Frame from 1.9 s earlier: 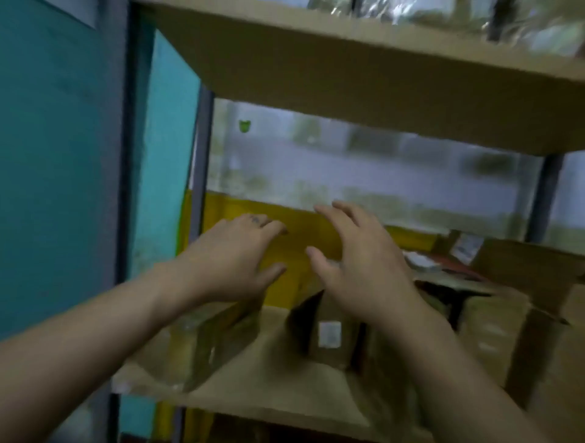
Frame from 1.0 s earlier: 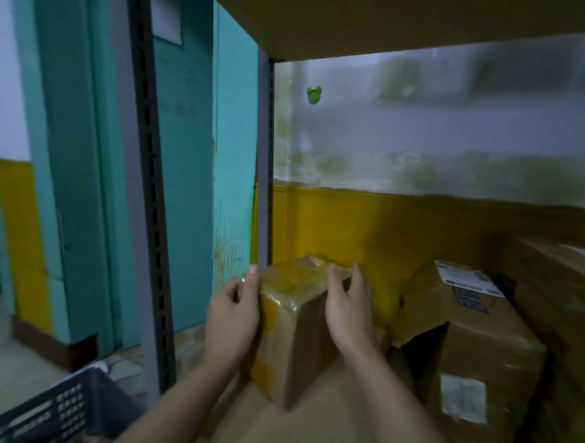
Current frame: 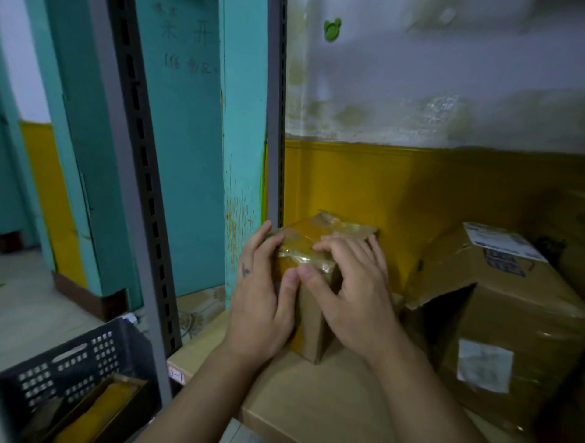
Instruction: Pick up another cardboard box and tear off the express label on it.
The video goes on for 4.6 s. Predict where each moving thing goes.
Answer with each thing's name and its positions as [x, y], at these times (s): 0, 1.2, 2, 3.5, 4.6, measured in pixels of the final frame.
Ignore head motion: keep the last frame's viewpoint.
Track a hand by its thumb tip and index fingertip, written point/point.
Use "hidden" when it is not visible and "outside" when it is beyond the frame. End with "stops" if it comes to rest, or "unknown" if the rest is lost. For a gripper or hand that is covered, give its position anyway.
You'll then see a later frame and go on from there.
small cardboard box with yellow tape: [309, 274] [293, 241] [289, 241] [293, 228] [292, 225]
left hand: [295, 265]/[283, 232] [257, 244]/[232, 235] [239, 241]/[254, 250] [282, 266]/[275, 255] [273, 282]/[275, 264]
right hand: [302, 260]/[310, 247] [327, 258]/[374, 240] [304, 240]/[344, 221] [280, 271]/[317, 234] [290, 284]/[320, 261]

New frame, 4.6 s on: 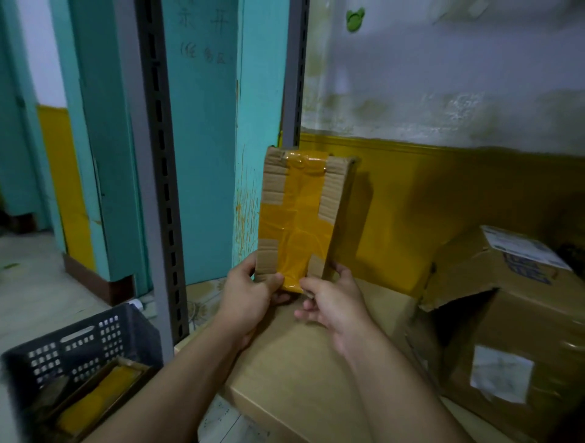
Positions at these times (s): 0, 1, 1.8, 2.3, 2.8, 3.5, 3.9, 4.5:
small cardboard box with yellow tape: [303, 219] [320, 211] [321, 256] [332, 247] [315, 250] stops
tall cardboard box with blue print and shipping label: [503, 329] [503, 329] [503, 329] [503, 329] [535, 319] [433, 305] [431, 287] [415, 229]
left hand: [282, 276]/[285, 258] [306, 276]/[298, 240] [333, 277]/[311, 215] [348, 264]/[332, 209] [537, 396]/[464, 270] [394, 327]/[400, 287] [398, 298]/[394, 261] [390, 285]/[375, 249]
right hand: [299, 278]/[329, 257] [318, 262]/[325, 260] [348, 295]/[353, 261] [466, 328]/[510, 254] [506, 379]/[538, 268] [450, 264]/[459, 282] [458, 261]/[427, 255] [413, 315]/[447, 253]

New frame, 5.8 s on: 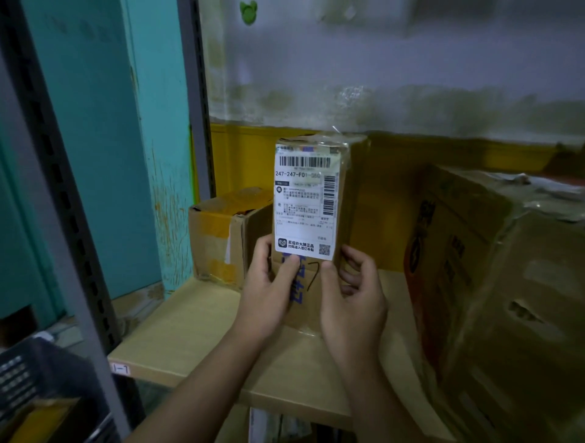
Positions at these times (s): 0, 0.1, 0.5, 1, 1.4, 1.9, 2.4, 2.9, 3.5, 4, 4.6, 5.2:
tall cardboard box with blue print and shipping label: [313, 230] [315, 235] [319, 230] [326, 228] [329, 227] [333, 233] [334, 234] [332, 232] [334, 233] [330, 231] [326, 220] [317, 209]
left hand: [298, 255]/[293, 241] [299, 253]/[293, 240] [314, 256]/[269, 202] [315, 249]/[266, 186] [313, 252]/[266, 185] [315, 253]/[266, 184] [317, 252]/[267, 184] [316, 252]/[266, 185] [320, 253]/[270, 186] [303, 254]/[280, 215] [330, 242]/[264, 171] [339, 250]/[263, 136]
right hand: [327, 262]/[340, 244] [328, 262]/[341, 248] [331, 269]/[339, 242] [320, 273]/[332, 241] [313, 276]/[330, 241] [317, 276]/[330, 241] [312, 274]/[330, 240] [312, 275]/[330, 241] [313, 274]/[330, 241] [310, 271]/[328, 239] [303, 271]/[330, 227] [293, 138]/[302, 111]

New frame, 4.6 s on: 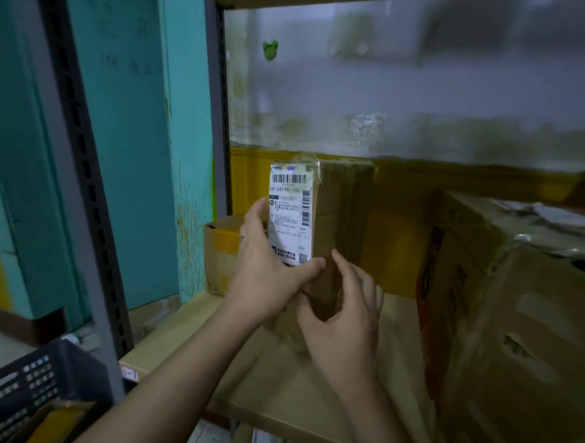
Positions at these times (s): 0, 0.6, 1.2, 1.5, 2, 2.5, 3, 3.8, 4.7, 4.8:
tall cardboard box with blue print and shipping label: [315, 247] [309, 253] [307, 256] [307, 255] [304, 258] [295, 261] [294, 263] [289, 265] stops
left hand: [331, 266]/[271, 196] [337, 274]/[269, 166] [309, 207]/[309, 162] [313, 196]/[326, 150] [316, 196]/[322, 160] [307, 193]/[310, 160] [298, 192]/[306, 161] [307, 228]/[299, 158] [314, 228]/[302, 161] [312, 227]/[301, 162]
right hand: [304, 293]/[332, 251] [295, 168]/[306, 143] [333, 176]/[334, 174] [334, 176]/[330, 170] [316, 172]/[318, 170] [317, 186]/[312, 173] [324, 178]/[312, 174] [329, 217]/[306, 178] [334, 183]/[320, 175] [316, 172]/[316, 170]

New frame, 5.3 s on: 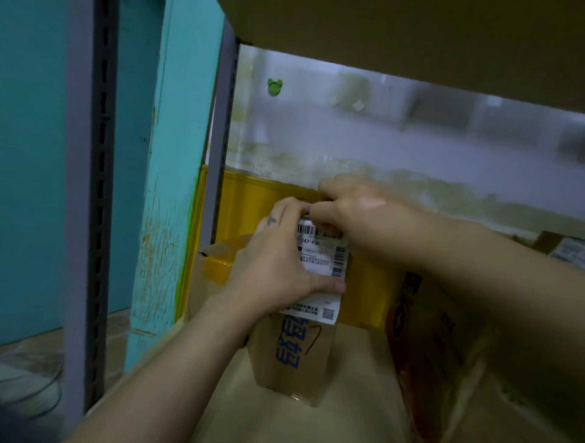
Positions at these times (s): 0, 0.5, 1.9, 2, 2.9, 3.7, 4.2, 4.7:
tall cardboard box with blue print and shipping label: [300, 309] [304, 308] [308, 303] [308, 302] [321, 296] [323, 299] [323, 299] [318, 295]
left hand: [349, 288]/[318, 214] [347, 290]/[319, 211] [310, 230]/[318, 209] [306, 235]/[319, 208] [321, 233]/[325, 211] [323, 238]/[328, 214] [327, 257]/[321, 212] [299, 292]/[287, 237]
right hand: [337, 228]/[308, 215] [369, 228]/[343, 230] [321, 251]/[352, 249] [331, 259]/[360, 246] [339, 249]/[365, 206] [332, 271]/[366, 233] [338, 270]/[364, 232] [323, 285]/[356, 242]

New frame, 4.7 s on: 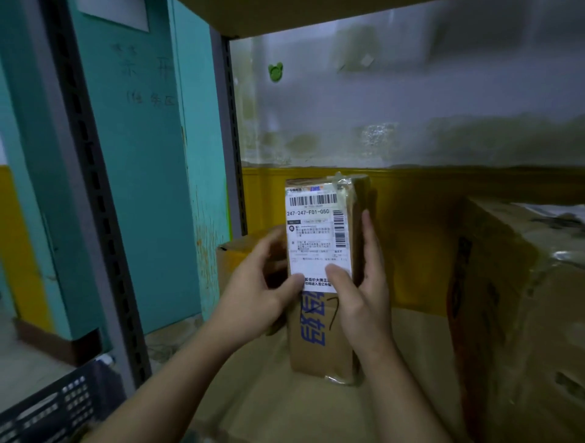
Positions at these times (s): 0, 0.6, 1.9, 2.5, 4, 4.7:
left hand: [305, 275]/[287, 219] [295, 293]/[293, 257] [291, 302]/[301, 286] [291, 298]/[302, 288] [283, 289]/[284, 278] [329, 296]/[280, 227]
right hand: [327, 264]/[362, 211] [318, 288]/[365, 229] [302, 305]/[362, 244] [301, 302]/[360, 243] [342, 299]/[353, 245] [336, 297]/[350, 247]

